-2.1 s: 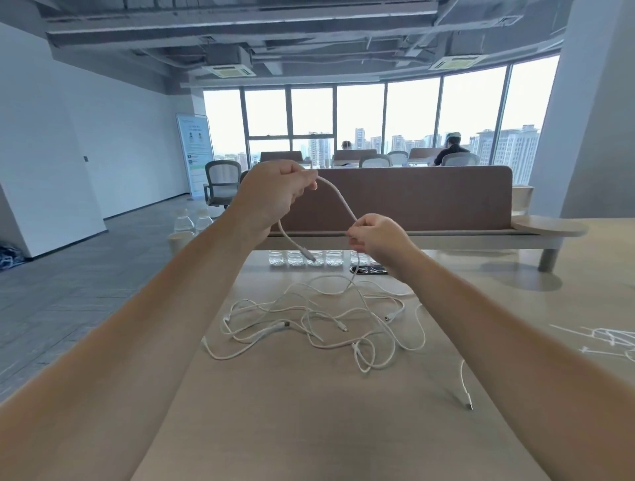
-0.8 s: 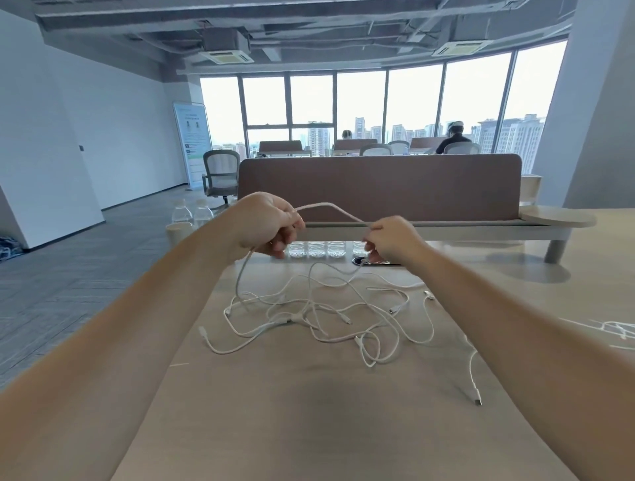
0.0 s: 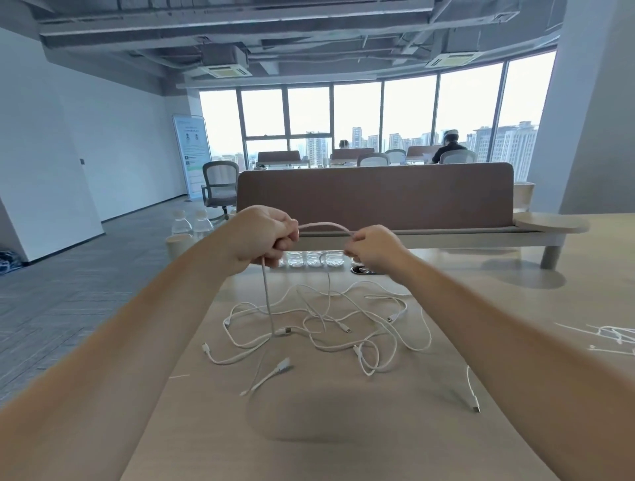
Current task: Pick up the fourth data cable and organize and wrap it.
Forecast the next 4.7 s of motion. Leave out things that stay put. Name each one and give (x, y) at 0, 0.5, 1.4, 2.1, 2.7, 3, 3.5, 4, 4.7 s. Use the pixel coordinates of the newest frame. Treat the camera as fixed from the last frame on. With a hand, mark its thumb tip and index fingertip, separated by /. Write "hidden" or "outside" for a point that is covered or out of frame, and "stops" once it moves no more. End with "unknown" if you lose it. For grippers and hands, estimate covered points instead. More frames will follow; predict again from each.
white data cable: (322, 224) (326, 220) (335, 238) (340, 257) (335, 271) (341, 284) (330, 277) (328, 277) (326, 291)
left hand: (295, 224)/(296, 241) (308, 236)/(317, 242) (318, 233)/(320, 253) (319, 262)/(321, 271) (317, 276)/(318, 286) (310, 279)/(317, 281) (307, 276)/(317, 277) (328, 251)/(325, 269) (373, 264)/(369, 288)
right hand: (348, 248)/(346, 254) (347, 210)/(341, 212) (352, 244)/(354, 252) (362, 241)/(348, 245) (349, 270)/(338, 260) (347, 256)/(351, 272) (378, 247)/(360, 237) (375, 222)/(363, 215) (392, 234)/(394, 253)

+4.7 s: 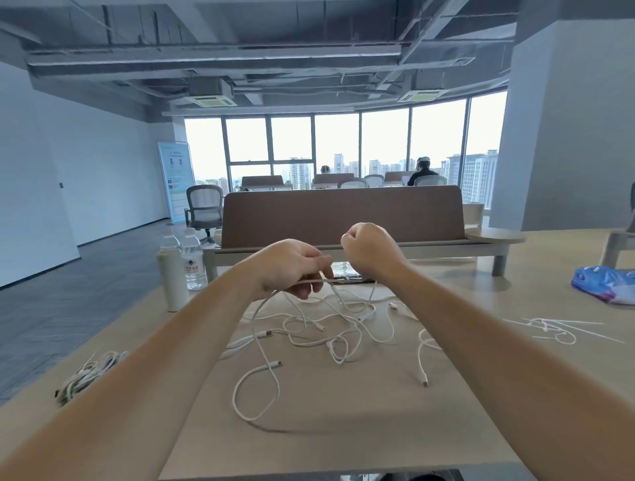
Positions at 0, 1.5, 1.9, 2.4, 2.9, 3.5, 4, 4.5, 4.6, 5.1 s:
white data cable: (298, 284) (291, 268) (299, 307) (287, 306) (281, 323) (273, 365) (293, 383) (312, 379) (309, 368) (332, 354)
left hand: (333, 260)/(331, 278) (279, 269)/(294, 259) (283, 274)/(291, 285) (276, 277)/(283, 281) (314, 277)/(292, 259) (305, 267)/(313, 286) (316, 280)/(328, 281) (315, 272)/(332, 277) (302, 264)/(318, 268) (288, 262)/(304, 265)
right hand: (350, 238)/(352, 253) (354, 266)/(349, 273) (333, 295)/(330, 292) (364, 267)/(359, 279) (347, 261)/(344, 274) (348, 276)/(350, 279) (334, 264)/(339, 265) (331, 261)/(334, 262) (342, 274)/(337, 275) (309, 322)/(305, 331)

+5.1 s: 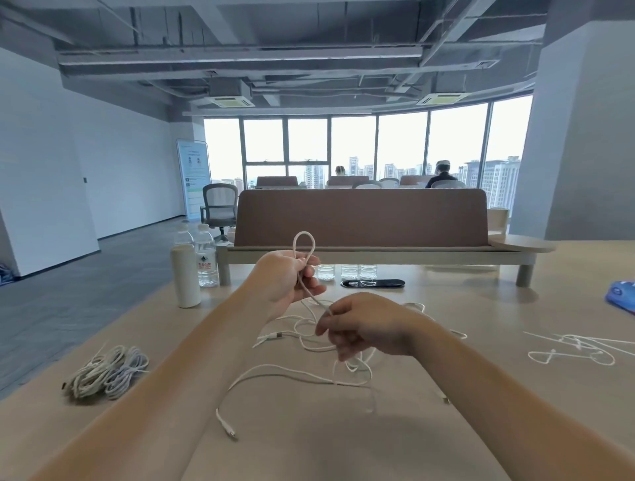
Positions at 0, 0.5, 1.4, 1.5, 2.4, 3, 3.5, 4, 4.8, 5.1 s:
white data cable: (347, 362) (378, 342) (337, 322) (337, 323) (323, 307) (318, 311) (308, 309) (312, 307) (321, 317) (322, 322)
left hand: (303, 262)/(320, 265) (324, 291)/(330, 301) (326, 283)/(352, 314) (327, 283)/(351, 312) (314, 275)/(332, 297) (314, 271)/(325, 298) (302, 278)/(316, 289) (309, 273)/(322, 288) (325, 283)/(337, 311) (329, 288)/(340, 315)
right hand: (323, 326)/(318, 336) (336, 280)/(334, 281) (338, 296)/(345, 304) (338, 296)/(345, 306) (344, 276)/(345, 293) (326, 287)/(321, 295) (323, 319)/(326, 323) (320, 321)/(325, 329) (339, 304)/(351, 308) (341, 310)/(351, 312)

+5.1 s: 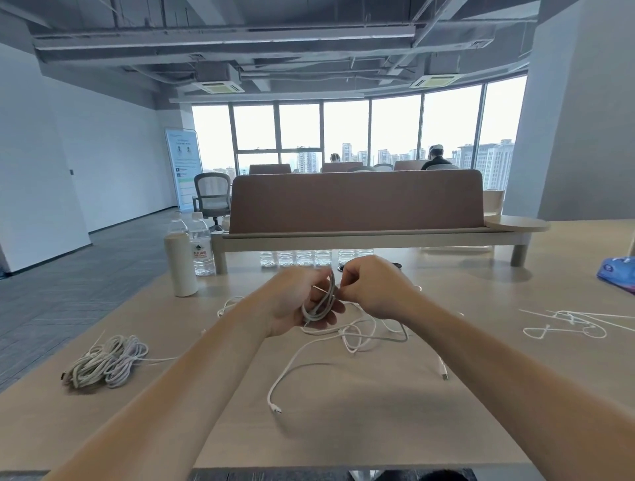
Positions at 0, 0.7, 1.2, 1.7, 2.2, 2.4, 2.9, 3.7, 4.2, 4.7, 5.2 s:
white data cable: (321, 303) (299, 274) (323, 286) (318, 289) (317, 290) (307, 287) (311, 279) (323, 296) (310, 286) (321, 288) (309, 286)
left hand: (328, 270)/(340, 296) (299, 245)/(310, 268) (320, 258)/(338, 279) (313, 261)/(332, 282) (322, 263)/(327, 278) (301, 251)/(317, 272) (303, 247)/(326, 268) (330, 263)/(342, 291) (315, 254)/(326, 283) (327, 261)/(343, 289) (314, 258)/(327, 284)
right hand: (340, 292)/(350, 293) (364, 299)/(361, 301) (346, 262)/(343, 280) (336, 268)/(320, 266) (315, 297)/(325, 307) (327, 306)/(333, 322) (317, 320)/(327, 344) (332, 311)/(353, 313) (355, 299)/(358, 310) (359, 270)/(360, 280) (364, 279)/(365, 282)

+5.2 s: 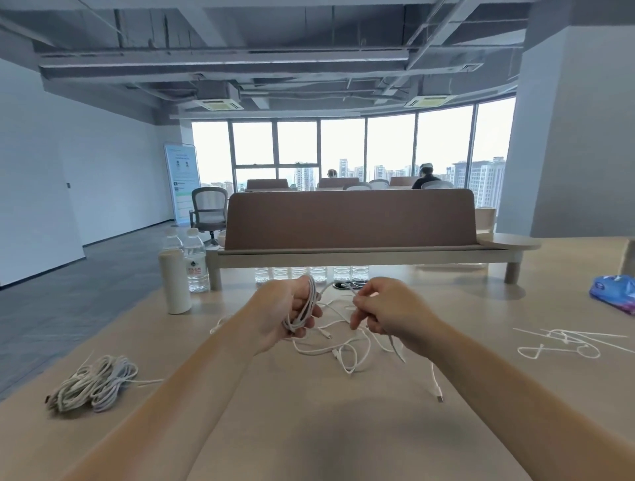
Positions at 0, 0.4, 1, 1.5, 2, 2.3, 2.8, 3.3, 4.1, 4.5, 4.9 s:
white data cable: (303, 306) (310, 317) (307, 319) (298, 309) (304, 312) (308, 322) (297, 313) (316, 324) (320, 321) (317, 321) (313, 324)
left hand: (308, 277)/(320, 304) (312, 287)/(326, 309) (309, 278)/(324, 307) (297, 276)/(308, 297) (305, 276)/(316, 298) (317, 285)/(322, 310) (306, 282)/(311, 308) (327, 293)/(334, 320) (317, 269)/(333, 322) (319, 274)/(323, 317) (320, 276)/(323, 324)
right hand: (358, 299)/(359, 302) (330, 294)/(325, 311) (320, 303)/(313, 315) (321, 324)/(320, 334) (326, 340)/(341, 356) (330, 327)/(336, 332) (349, 310)/(356, 320) (338, 302)/(344, 309) (341, 291)/(346, 306) (342, 289)/(343, 304) (335, 291)/(328, 290)

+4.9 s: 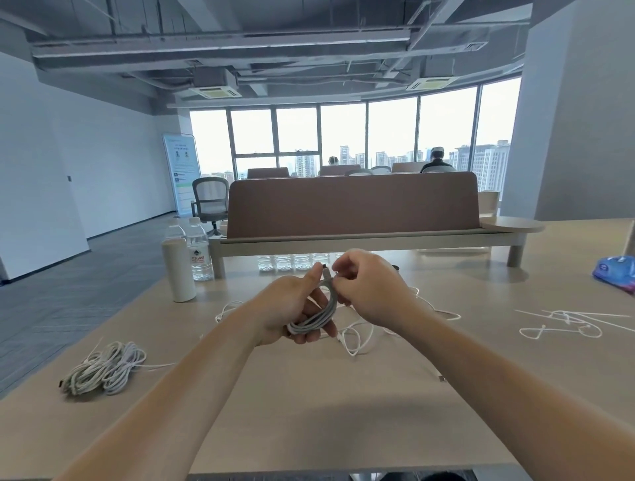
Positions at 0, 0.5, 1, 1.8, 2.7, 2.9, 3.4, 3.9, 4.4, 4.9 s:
white data cable: (316, 307) (323, 307) (399, 310) (521, 310) (508, 302) (502, 300) (452, 273) (347, 265) (305, 260) (308, 254)
white zip tie: (546, 329) (546, 329) (546, 329) (546, 329) (525, 308) (527, 305) (474, 278) (362, 267) (321, 263) (330, 253)
left hand: (321, 260)/(325, 307) (325, 275)/(324, 298) (412, 273)/(408, 305) (526, 279)/(535, 305) (509, 275)/(522, 300) (502, 271)/(516, 297) (447, 247)/(468, 268) (342, 240)/(359, 260) (298, 237)/(315, 252) (298, 235)/(316, 246)
right hand: (337, 274)/(330, 273) (335, 288)/(338, 289) (416, 293)/(418, 299) (578, 318)/(578, 318) (540, 325)/(535, 324) (539, 315)/(540, 318) (485, 288)/(484, 293) (367, 277)/(364, 281) (320, 262)/(324, 265) (336, 251)/(333, 256)

